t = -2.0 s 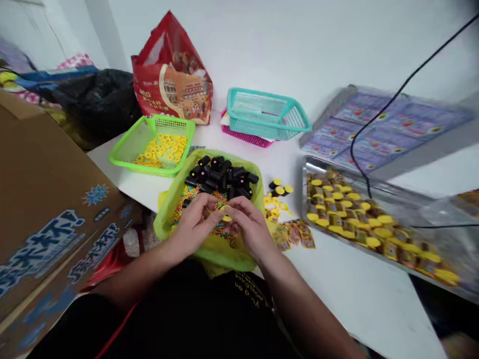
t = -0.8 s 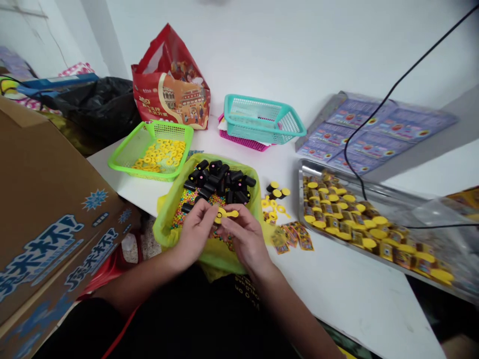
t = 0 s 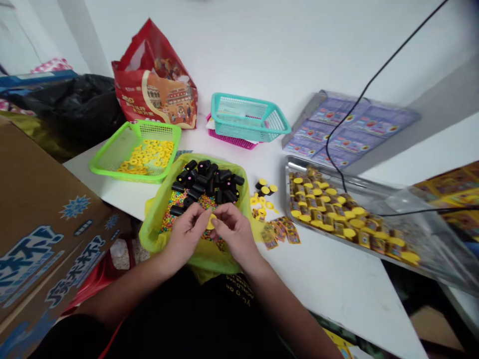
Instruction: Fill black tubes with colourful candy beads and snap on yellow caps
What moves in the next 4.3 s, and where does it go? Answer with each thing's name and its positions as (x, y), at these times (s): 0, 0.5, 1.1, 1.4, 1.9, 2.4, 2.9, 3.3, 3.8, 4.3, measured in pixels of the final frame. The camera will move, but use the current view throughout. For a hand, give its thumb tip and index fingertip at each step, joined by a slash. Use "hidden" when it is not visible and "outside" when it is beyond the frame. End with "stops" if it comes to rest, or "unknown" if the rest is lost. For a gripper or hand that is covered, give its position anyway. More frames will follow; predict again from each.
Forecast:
black tube with yellow cap: (211, 222) (219, 225) (266, 189) (252, 185) stops
black tube: hidden hidden hidden hidden (188, 203) (193, 214) (210, 213) (197, 215) (204, 219) (210, 221)
left hand: (214, 211)/(203, 226) (222, 215)/(212, 228) (230, 220)/(224, 230) (221, 219)/(212, 228) (182, 211)/(181, 210) (193, 221)/(189, 216) (189, 215)/(186, 211) (182, 205)/(178, 209) (197, 225)/(201, 212) (220, 225)/(210, 221)
right hand: (208, 217)/(215, 216) (215, 222)/(219, 220) (264, 187)/(263, 192) (248, 182)/(252, 185) (253, 186)/(254, 191) (189, 220)/(187, 211) (202, 218)/(204, 211) (203, 219)/(198, 219) (201, 226)/(201, 214) (256, 204)/(257, 206)

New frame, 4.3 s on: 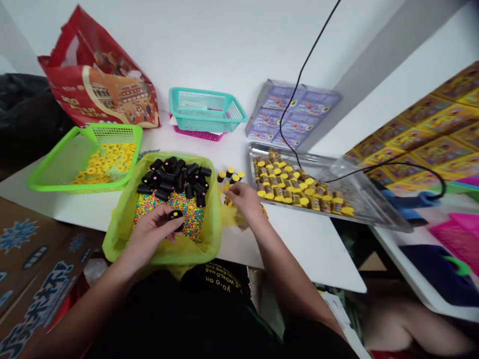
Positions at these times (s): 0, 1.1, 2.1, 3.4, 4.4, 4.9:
black tube: (175, 217) (188, 221) (176, 223) (176, 224) (175, 228) (179, 225)
yellow cap: hidden (206, 212) (193, 209) (179, 217) (178, 222) (181, 221)
left hand: (184, 219)/(176, 218) (195, 227)/(189, 222) (190, 228)/(177, 222) (178, 216)/(177, 225) (172, 214)/(170, 228) (177, 215)/(177, 225)
right hand: (224, 193)/(226, 195) (211, 215)/(206, 204) (189, 214)/(190, 203) (174, 212)/(178, 218) (172, 227)/(177, 221) (176, 220)/(179, 213)

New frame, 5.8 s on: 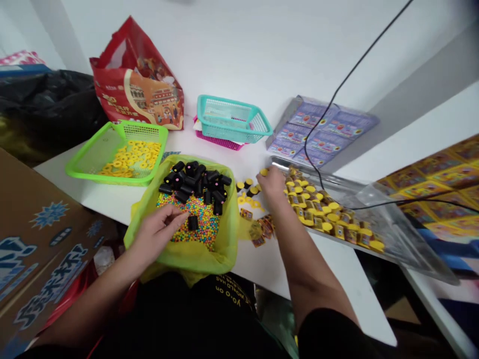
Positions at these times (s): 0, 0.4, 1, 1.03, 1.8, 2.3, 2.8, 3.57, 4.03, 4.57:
black tube: (193, 222) (193, 222) (193, 223) (194, 223) (180, 224) (187, 220) (201, 220) (202, 227) (198, 228) (191, 229)
yellow cap: hidden hidden hidden hidden hidden hidden hidden (245, 198) (212, 227) (198, 224)
left hand: (186, 215)/(183, 223) (179, 213)/(174, 221) (178, 214)/(172, 223) (178, 214)/(172, 223) (169, 208)/(166, 218) (183, 230)/(192, 214) (205, 224)/(198, 217) (210, 232)/(199, 224) (214, 237)/(203, 226) (208, 236)/(199, 223)
right hand: (261, 175)/(266, 170) (256, 177)/(259, 173) (199, 229)/(191, 220) (200, 228)/(190, 220) (185, 227)/(183, 221) (192, 227)/(192, 218) (230, 212)/(228, 209) (249, 198)/(247, 195) (212, 217)/(213, 218) (204, 224)/(196, 223)

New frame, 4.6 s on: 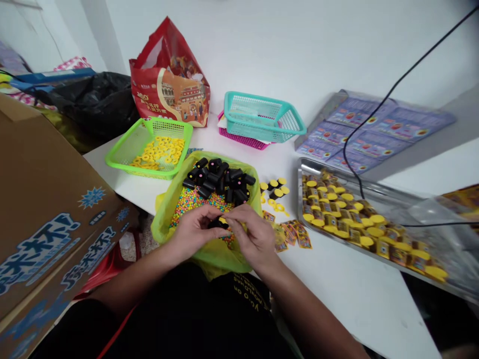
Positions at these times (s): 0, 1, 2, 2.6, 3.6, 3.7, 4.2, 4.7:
black tube: (218, 223) (233, 222) (222, 220) (225, 220) (232, 221) (231, 221) (231, 220) (225, 218)
yellow cap: (224, 219) (235, 219) (228, 216) (229, 217) (235, 215) (233, 216) (234, 214) (230, 210)
right hand: (229, 220)/(222, 218) (235, 214)/(236, 214) (230, 211)/(227, 215) (227, 209)/(226, 215) (229, 215)/(225, 212) (227, 218)/(225, 212) (234, 213)/(228, 211) (234, 207)/(228, 211)

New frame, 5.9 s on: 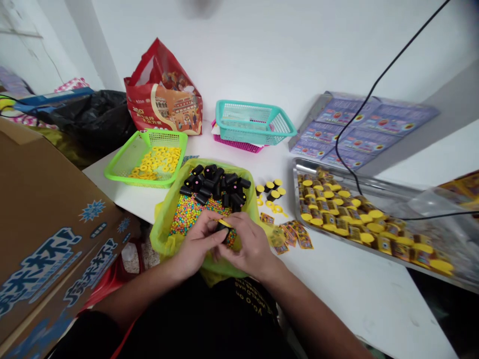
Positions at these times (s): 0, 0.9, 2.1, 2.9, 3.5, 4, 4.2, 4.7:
black tube: (224, 231) (216, 227) (233, 236) hidden hidden hidden hidden (258, 211)
yellow cap: (225, 223) (221, 224) (239, 233) hidden hidden hidden hidden (259, 207)
black tube: hidden hidden (248, 210) (238, 210) (210, 224) (215, 223) (212, 219) (218, 222)
left hand: (228, 231)/(223, 222) (229, 234)/(227, 223) (239, 245)/(234, 226) (203, 214)/(197, 220) (200, 216)/(195, 221) (223, 229)/(218, 221) (222, 224)/(212, 221) (224, 227)/(212, 218)
right hand: (221, 241)/(220, 223) (234, 221)/(225, 221) (239, 234)/(240, 226) (242, 209)/(233, 207) (211, 230)/(207, 225) (216, 214)/(217, 216) (251, 200)/(250, 205) (260, 201)/(259, 198)

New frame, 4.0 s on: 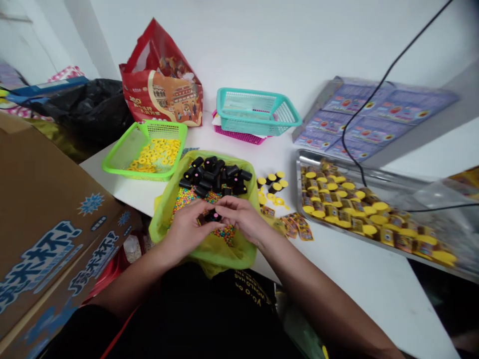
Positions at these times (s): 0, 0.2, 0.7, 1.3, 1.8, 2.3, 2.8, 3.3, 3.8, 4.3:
black tube: (213, 215) (210, 211) (216, 214) (223, 220) (224, 225) stops
yellow cap: hidden hidden hidden hidden (235, 225) (225, 222) (223, 220) (224, 217) (220, 221) (224, 217)
left hand: (222, 222)/(217, 214) (221, 217)/(210, 214) (222, 219)/(210, 211) (230, 228)/(220, 217) (241, 235)/(227, 224) (235, 232)/(220, 224) (224, 219)/(215, 220) (227, 218)/(219, 224) (220, 213)/(215, 222) (219, 207)/(215, 218)
right hand: (214, 207)/(216, 209) (250, 192)/(249, 198) (260, 193)/(258, 191) (266, 198)/(266, 193) (234, 213)/(237, 205) (219, 209)/(222, 213) (219, 206)/(215, 220) (225, 208)/(222, 221) (221, 210)/(215, 211) (220, 226)/(220, 214)

